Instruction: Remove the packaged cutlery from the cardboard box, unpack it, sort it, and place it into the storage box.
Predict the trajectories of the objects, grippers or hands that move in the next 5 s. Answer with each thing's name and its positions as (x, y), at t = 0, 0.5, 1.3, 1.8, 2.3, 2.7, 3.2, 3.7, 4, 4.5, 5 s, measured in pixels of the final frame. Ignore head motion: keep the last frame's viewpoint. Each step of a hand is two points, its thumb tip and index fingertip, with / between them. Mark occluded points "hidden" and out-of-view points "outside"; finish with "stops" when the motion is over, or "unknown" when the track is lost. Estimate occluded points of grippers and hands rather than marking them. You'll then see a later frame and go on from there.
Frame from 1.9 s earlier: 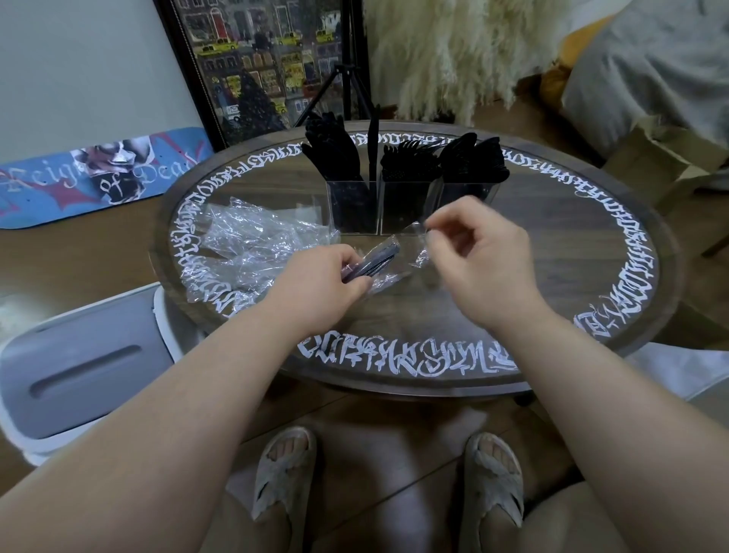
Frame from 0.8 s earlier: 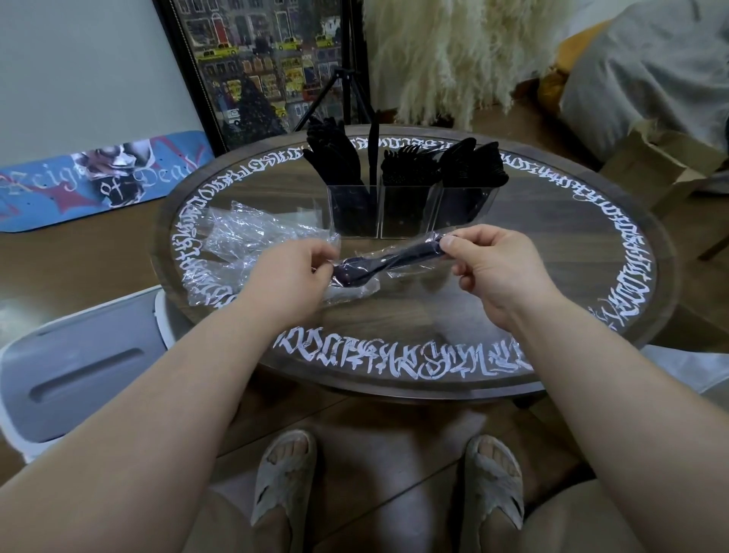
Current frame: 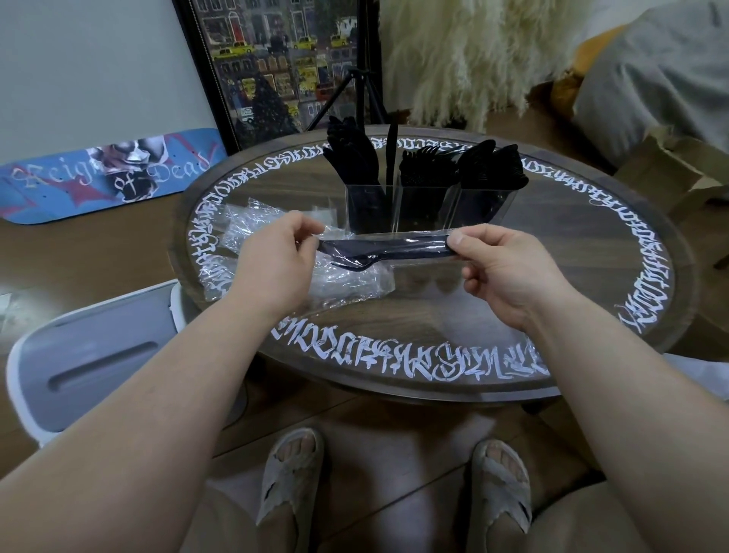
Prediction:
black plastic spoon: (390, 251) (410, 250) (441, 247) (450, 294) (439, 288) (452, 277) (496, 194) (498, 180) (485, 186) (505, 170) (531, 165)
black plastic knife: (376, 245) (391, 243) (424, 238) (439, 281) (415, 282) (404, 272) (371, 102) (383, 155) hidden hidden hidden
black plastic fork: hidden hidden hidden hidden (443, 302) (453, 290) (475, 202) (476, 187) (468, 193) (434, 86) (420, 148)
clear plastic wrapper: (370, 250) (306, 242) hidden hidden hidden hidden hidden hidden hidden hidden hidden
left hand: (310, 232)/(320, 225) (253, 254)/(263, 223) (398, 224)/(394, 250) (435, 244)/(427, 251) (422, 244)/(437, 230) (410, 234)/(411, 242) (355, 64)/(351, 54) (387, 123)/(372, 148) (409, 142)/(402, 116) (429, 24)/(429, 25) (420, 120)/(415, 131)
right hand: (446, 238)/(444, 240) (453, 241)/(461, 245) (487, 258)/(491, 259) (438, 271)/(430, 240) (431, 251)/(428, 247) (450, 241)/(444, 234) (506, 154)/(509, 144) (498, 153)/(498, 140) (484, 156)/(479, 144) (517, 133)/(521, 122) (556, 125)/(563, 103)

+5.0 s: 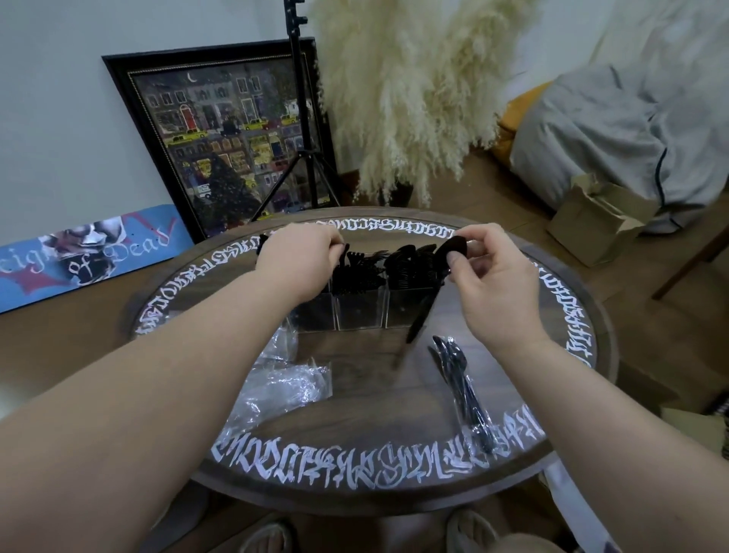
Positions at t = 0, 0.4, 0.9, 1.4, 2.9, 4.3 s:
black plastic spoon: (433, 288) (472, 217) (435, 228) (410, 262) hidden hidden
black plastic spoon: (464, 390) (464, 390) (464, 390) (464, 390) (369, 392) (343, 393)
clear plastic wrapper: (466, 397) (466, 397) (466, 397) (466, 397) (369, 394) (352, 395)
left hand: (340, 239)/(339, 243) (404, 247)/(403, 217) (409, 282)/(399, 247) (407, 281)/(403, 244) (363, 409)/(356, 387) (328, 403)/(327, 415)
right hand: (451, 251)/(449, 239) (514, 173)/(505, 164) (465, 188)/(455, 186) (425, 244)/(403, 243) (377, 405)/(377, 372) (370, 401)/(362, 408)

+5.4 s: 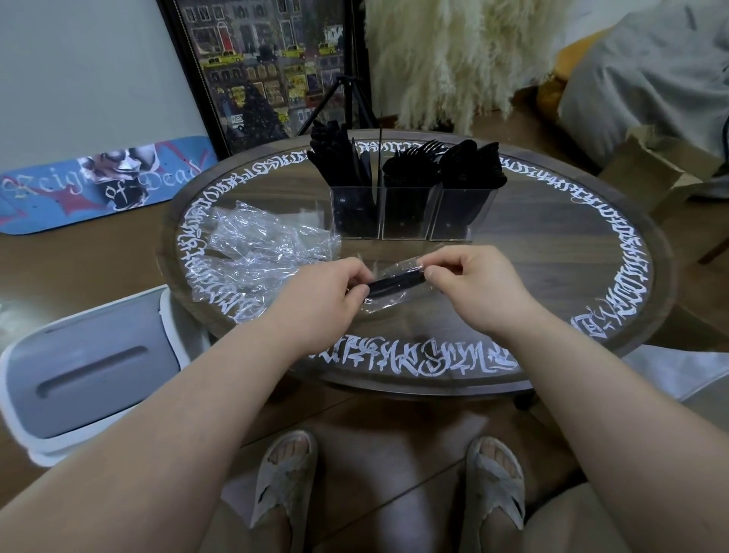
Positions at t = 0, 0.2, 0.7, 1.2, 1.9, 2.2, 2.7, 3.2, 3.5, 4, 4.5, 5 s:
black plastic spoon: (387, 285) (390, 285) (389, 270) (388, 268) (442, 232) (455, 216) (417, 244) (430, 279) (426, 283) (417, 287) (427, 265) (472, 212)
black plastic knife: hidden hidden hidden hidden hidden hidden (402, 235) (423, 291) (414, 292) (407, 293) (401, 276) (363, 134)
black plastic fork: hidden hidden hidden hidden hidden hidden hidden hidden (433, 295) (429, 293) (439, 286) (471, 225)
clear plastic wrapper: (390, 287) (393, 287) (389, 270) (385, 268) (310, 237) (313, 248) hidden hidden hidden hidden hidden hidden
left hand: (365, 281)/(373, 278) (371, 285)/(379, 281) (347, 254)/(350, 247) (334, 254)/(338, 252) (244, 244)/(255, 229) (291, 244)/(286, 213) (373, 215)/(375, 225) (417, 241)/(416, 243) (414, 247)/(416, 238) (412, 252)/(425, 244) (402, 232)/(405, 236) (346, 87)/(350, 79)
right hand: (430, 263)/(413, 262) (426, 268)/(411, 267) (436, 260)/(437, 257) (445, 258)/(446, 256) (499, 227)/(504, 230) (520, 212)/(520, 217) (464, 265)/(468, 268) (434, 248)/(429, 234) (420, 249)/(411, 244) (419, 247)/(411, 244) (440, 230)/(440, 237) (499, 178)/(498, 172)

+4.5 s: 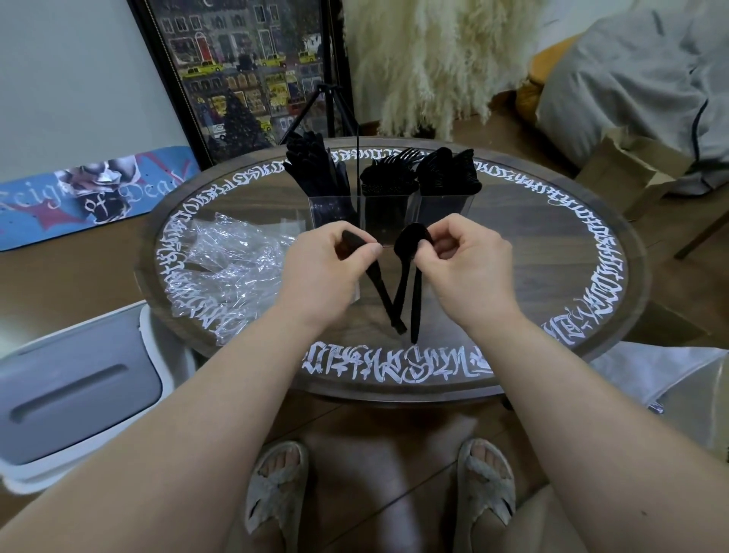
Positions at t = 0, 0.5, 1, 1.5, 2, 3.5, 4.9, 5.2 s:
black plastic spoon: (404, 274) (442, 224) (435, 179) (428, 190) (427, 179) (458, 149) hidden hidden
black plastic knife: (379, 285) (333, 148) (342, 153) hidden hidden hidden hidden hidden
black plastic fork: (417, 294) (443, 234) (438, 192) (413, 198) (381, 93) hidden hidden hidden
clear three-compartment cutlery box: (387, 217) (387, 217) (387, 217) (387, 217) (387, 217) (387, 217) (389, 213) (392, 197)
left hand: (379, 242)/(381, 246) (313, 103)/(317, 95) (343, 109)/(347, 104) (365, 142)/(373, 125) (369, 38)/(376, 29) (439, 192)/(434, 146) (364, 204)/(314, 189) (370, 187)/(321, 174)
right hand: (416, 238)/(417, 245) (469, 188)/(466, 182) (458, 153)/(454, 140) (438, 163)/(424, 147) (465, 141)/(454, 114) (474, 128)/(461, 130) (415, 208)/(464, 203) (418, 192)/(464, 191)

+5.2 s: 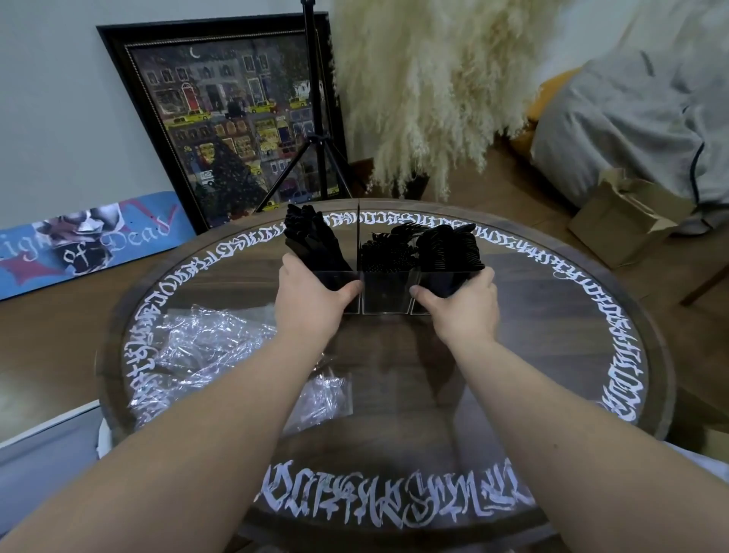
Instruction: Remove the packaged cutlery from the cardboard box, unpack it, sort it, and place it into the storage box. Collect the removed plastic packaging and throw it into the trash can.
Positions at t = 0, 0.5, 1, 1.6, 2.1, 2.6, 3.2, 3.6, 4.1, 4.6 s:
clear three-compartment cutlery box: (386, 290) (389, 270) (398, 261) stops
pile of clear plastic wrappers: (211, 353) (211, 353) (211, 353) (289, 353) (309, 350) (314, 351) (325, 344) (328, 348) (327, 355) (329, 354)
left hand: (361, 280)/(307, 263) (365, 259)/(314, 244) (300, 346)/(260, 296) (272, 390)/(244, 329) (251, 313)/(235, 294) (285, 316)/(281, 300) (310, 407)/(309, 341) (300, 408)/(303, 351) (304, 407)/(278, 344) (304, 411)/(312, 353)
right hand: (415, 283)/(466, 279) (420, 264)/(465, 256) (354, 339)/(392, 299) (293, 438)/(301, 339) (318, 424)/(336, 319) (305, 417)/(318, 325) (308, 377)/(333, 334) (333, 303)/(343, 313) (352, 376)/(346, 383) (328, 362)/(352, 352)

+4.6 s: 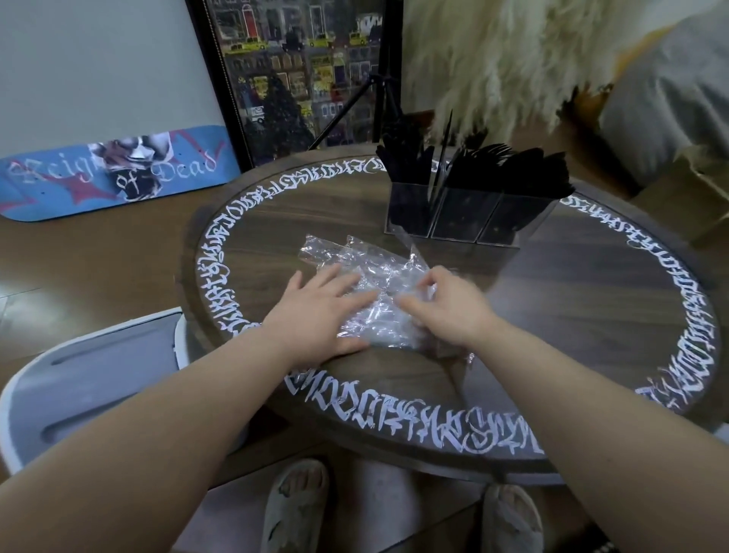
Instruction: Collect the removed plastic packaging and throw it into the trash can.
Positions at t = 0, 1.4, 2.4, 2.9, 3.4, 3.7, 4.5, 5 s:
pile of clear plastic wrappers: (382, 296) (354, 289) (52, 410) (83, 428) (122, 412) (111, 413) (82, 441) (81, 435)
gray trash can lid: (89, 384) (89, 384) (81, 351) (89, 339) stops
left hand: (370, 339)/(379, 287) (336, 320)/(314, 243) (4, 466)/(56, 411) (7, 459)/(38, 402) (34, 453)/(29, 397) (36, 455)/(32, 398) (37, 465)/(30, 399) (36, 468)/(28, 399)
right hand: (397, 297)/(418, 291) (390, 290)/(387, 297) (123, 372)/(117, 386) (116, 398)/(107, 396) (148, 404)/(153, 386) (116, 440)/(154, 383) (92, 411)/(116, 397) (92, 448)/(130, 414)

